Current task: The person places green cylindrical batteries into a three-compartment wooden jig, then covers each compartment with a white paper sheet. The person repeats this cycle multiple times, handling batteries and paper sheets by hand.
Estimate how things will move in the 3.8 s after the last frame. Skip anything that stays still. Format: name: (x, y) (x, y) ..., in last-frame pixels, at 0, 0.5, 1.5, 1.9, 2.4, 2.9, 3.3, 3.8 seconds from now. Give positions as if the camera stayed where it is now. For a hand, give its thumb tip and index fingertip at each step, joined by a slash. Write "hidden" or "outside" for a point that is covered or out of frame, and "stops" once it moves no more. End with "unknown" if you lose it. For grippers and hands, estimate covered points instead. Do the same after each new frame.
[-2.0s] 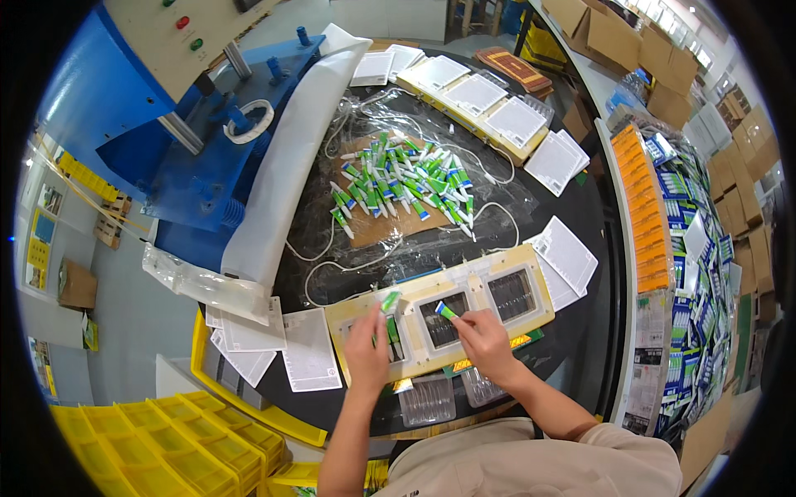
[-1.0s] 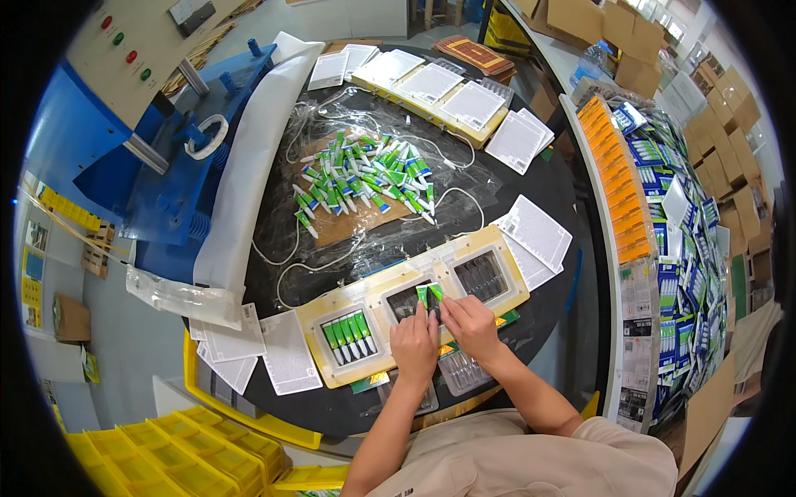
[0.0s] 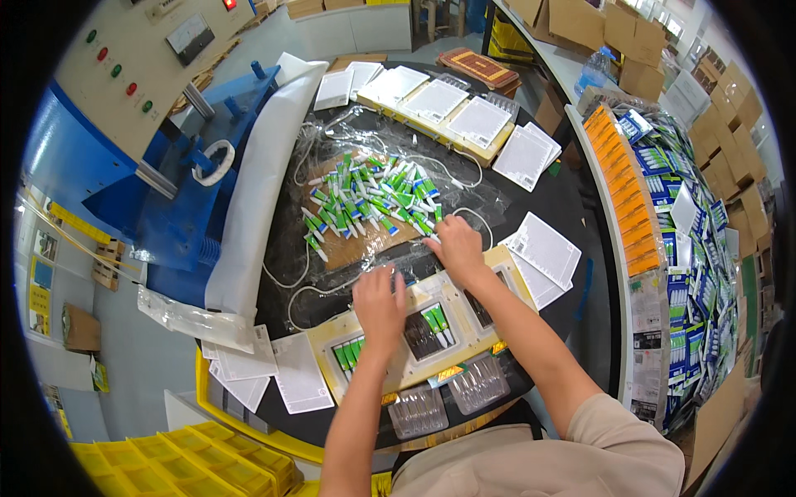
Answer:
green and white tube: (429, 232) (451, 311) (442, 318) stops
green and white tube: hidden (385, 222) (414, 330) stops
green and white tube: hidden hidden hidden hidden (337, 217) (403, 342) (408, 337) (409, 335)
green and white tube: hidden hidden hidden (416, 222) (425, 227) (452, 328) (447, 328) (454, 330)
left hand: (399, 281)/(392, 268) (388, 245)/(392, 226) (421, 355)/(428, 335) (383, 314)/(380, 299) (361, 227)/(353, 223) (410, 363)/(409, 348) (416, 364)/(415, 343) (425, 358)/(421, 341)
right hand: (433, 238)/(438, 233) (465, 329)/(459, 310) (437, 345)/(432, 333) (433, 266)/(439, 265) (430, 236)/(433, 229) (458, 336)/(457, 321) (456, 334)/(456, 322) (461, 338)/(461, 325)

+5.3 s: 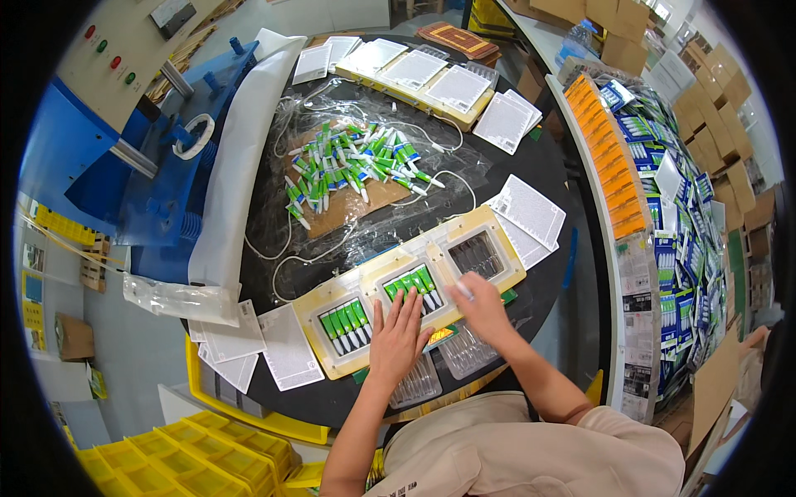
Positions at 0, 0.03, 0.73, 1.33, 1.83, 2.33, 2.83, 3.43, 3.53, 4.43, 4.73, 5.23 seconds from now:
green and white tube: (461, 288) (452, 297) (437, 302) (442, 296) (494, 272) (455, 263) stops
green and white tube: hidden hidden hidden hidden hidden (428, 178) (423, 178) (465, 258) stops
green and white tube: hidden hidden hidden hidden hidden hidden (358, 194) (427, 272) (443, 287) (486, 260) (475, 258) (470, 256)
green and white tube: hidden hidden hidden hidden hidden hidden hidden hidden hidden (485, 215) (499, 252) (478, 251)
right hand: (452, 283)/(457, 290) (445, 291)/(452, 294) (430, 304)/(440, 306) (435, 297)/(437, 287) (490, 273)/(487, 269) (465, 286)/(460, 271) (425, 188)/(428, 180) (468, 273)/(468, 260) (462, 274)/(464, 261) (488, 225)/(488, 215) (501, 261)/(502, 249) (482, 268)/(483, 254)

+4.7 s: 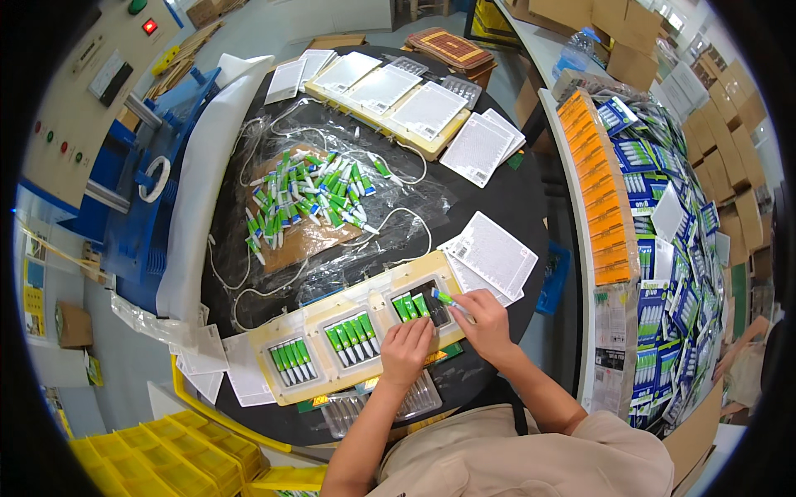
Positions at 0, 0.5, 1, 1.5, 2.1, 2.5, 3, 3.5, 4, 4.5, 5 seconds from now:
green and white tube: (449, 302) (428, 298) (434, 302) (427, 298) (431, 306) stops
green and white tube: hidden hidden hidden hidden (373, 188) (448, 251) (440, 304) stops
white printed card: (499, 252) (499, 252) (499, 252) (499, 252) (499, 252) (499, 252) (499, 252) (497, 256) (375, 340) (364, 332) (364, 330)
white printed card: (249, 369) (249, 369) (249, 369) (249, 369) (249, 369) (249, 369) (249, 369) (254, 365) (254, 370) (287, 381) (302, 357)
white printed card: hidden hidden hidden hidden hidden hidden hidden (475, 304) (475, 304) (475, 304) (484, 272)
left hand: (432, 335)/(430, 320) (436, 339)/(427, 323) (432, 337)/(427, 321) (431, 337)/(427, 322) (422, 382)/(416, 366) (381, 406)/(377, 395) (264, 401)/(254, 390) (269, 407)/(248, 390) (281, 397)/(267, 383) (309, 414)/(302, 397) (339, 393)/(321, 372)
right hand: (454, 309)/(454, 298) (434, 313)/(435, 300) (439, 313)/(441, 299) (434, 315)/(432, 304) (377, 191)/(386, 188) (443, 253)/(441, 241) (469, 295)/(465, 278) (525, 282)/(518, 263) (409, 368)/(394, 352) (398, 372)/(381, 353) (508, 302)/(493, 278)

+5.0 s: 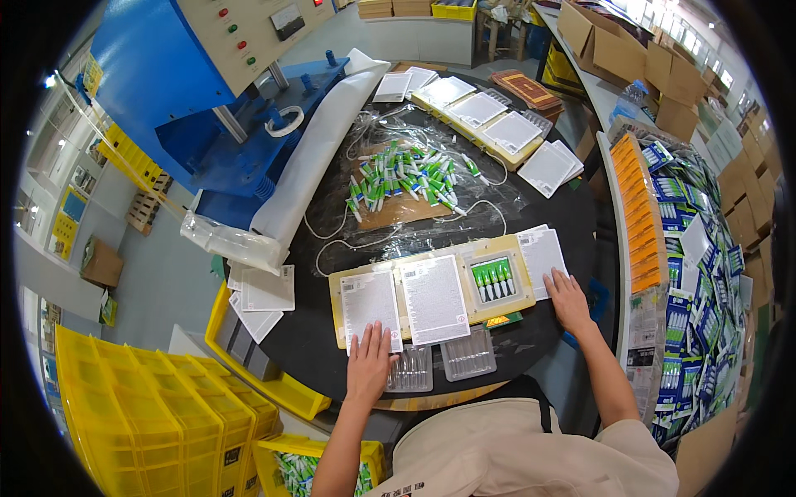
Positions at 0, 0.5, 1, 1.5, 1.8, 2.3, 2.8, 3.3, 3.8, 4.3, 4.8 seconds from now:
white printed card: (544, 262) (547, 247) (498, 291) (495, 284) stops
left hand: (394, 356)/(384, 330) (450, 359)/(445, 333) (390, 369)/(374, 337) (393, 363)/(377, 333) (399, 347)/(379, 314) (448, 345)/(431, 310) (453, 341)/(428, 304) (433, 368)/(418, 338) (437, 361)/(421, 331) (396, 336)/(380, 308) (291, 373)/(305, 362)
right hand: (557, 301)/(548, 277) (572, 286)/(567, 265) (512, 330)/(505, 310) (489, 302)/(486, 272) (476, 298)/(477, 268) (429, 300)/(421, 275) (437, 299)/(430, 272) (446, 316)/(436, 284) (427, 317)/(419, 285) (473, 293)/(473, 265) (591, 226)/(582, 228)

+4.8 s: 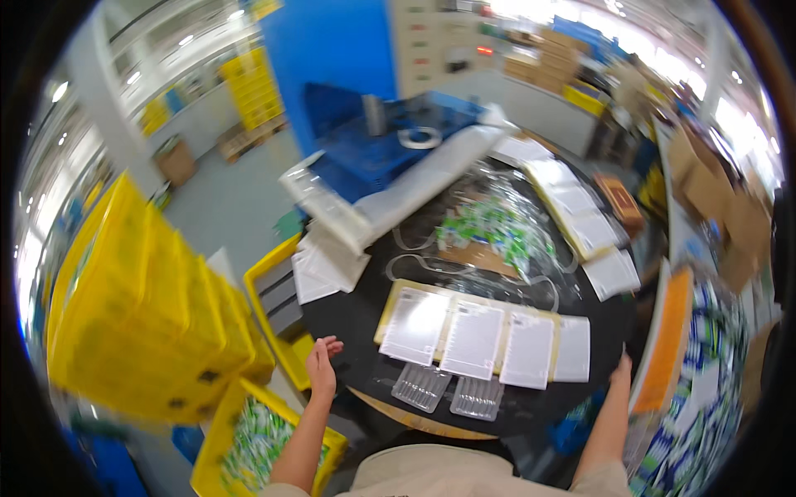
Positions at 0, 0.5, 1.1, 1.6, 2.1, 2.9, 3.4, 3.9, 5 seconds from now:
sealed blister pack with white back: hidden (594, 271) (471, 348) (472, 318) (517, 316) (623, 344) hidden hidden hidden
sealed blister pack with white back: hidden (588, 234) (588, 234) (488, 328) (531, 324) (621, 350) hidden hidden hidden
sealed blister pack with white back: hidden (581, 202) (581, 202) (581, 202) (556, 338) (622, 356) hidden hidden hidden
clear plastic blister tray: hidden hidden hidden (416, 377) (416, 377) (406, 377) (403, 380) (412, 373) (415, 316)
left hand: (318, 339)/(334, 338) (322, 419)/(346, 420) (319, 361)/(337, 353) (298, 327)/(316, 324) (303, 330)/(320, 328) (382, 400)/(382, 387) (372, 383)/(376, 382) (377, 389)/(375, 385) (436, 400)/(442, 387)
right hand: (624, 342)/(615, 342) (559, 414)/(551, 419) (470, 390)/(466, 363) (468, 359)/(476, 340) (526, 365)/(533, 357) (654, 380)/(648, 377) (567, 422)/(570, 418) (456, 415)/(463, 408) (461, 412)/(463, 410)

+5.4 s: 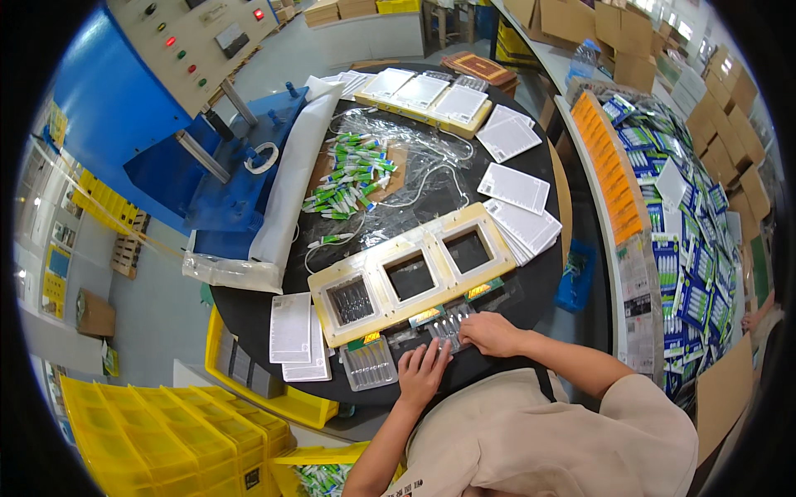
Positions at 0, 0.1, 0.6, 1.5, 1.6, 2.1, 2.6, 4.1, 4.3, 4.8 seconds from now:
clear plastic blister tray: (450, 328) (449, 330) (455, 326) (408, 277) stops
clear plastic blister tray: hidden hidden (457, 318) (462, 247) stops
green and white tube: (332, 239) (332, 239) (332, 239) (332, 239) (332, 239) (335, 239) (323, 244) (346, 307) (345, 305) (346, 311)
left hand: (447, 359)/(448, 346) (449, 363)/(456, 351) (459, 360)/(459, 351) (429, 314)/(416, 291) (431, 310)/(418, 286) (334, 253)/(330, 237) (327, 251)/(328, 249) (350, 331)/(347, 317) (354, 329)/(345, 316) (321, 247)/(320, 234)
right hand: (464, 345)/(465, 344) (463, 347)/(463, 345) (488, 318)/(486, 317) (472, 267)/(470, 263) (481, 276)/(478, 272) (466, 276)/(461, 249) (461, 284)/(446, 256) (363, 311)/(350, 302) (364, 315)/(351, 305) (340, 223)/(340, 220)

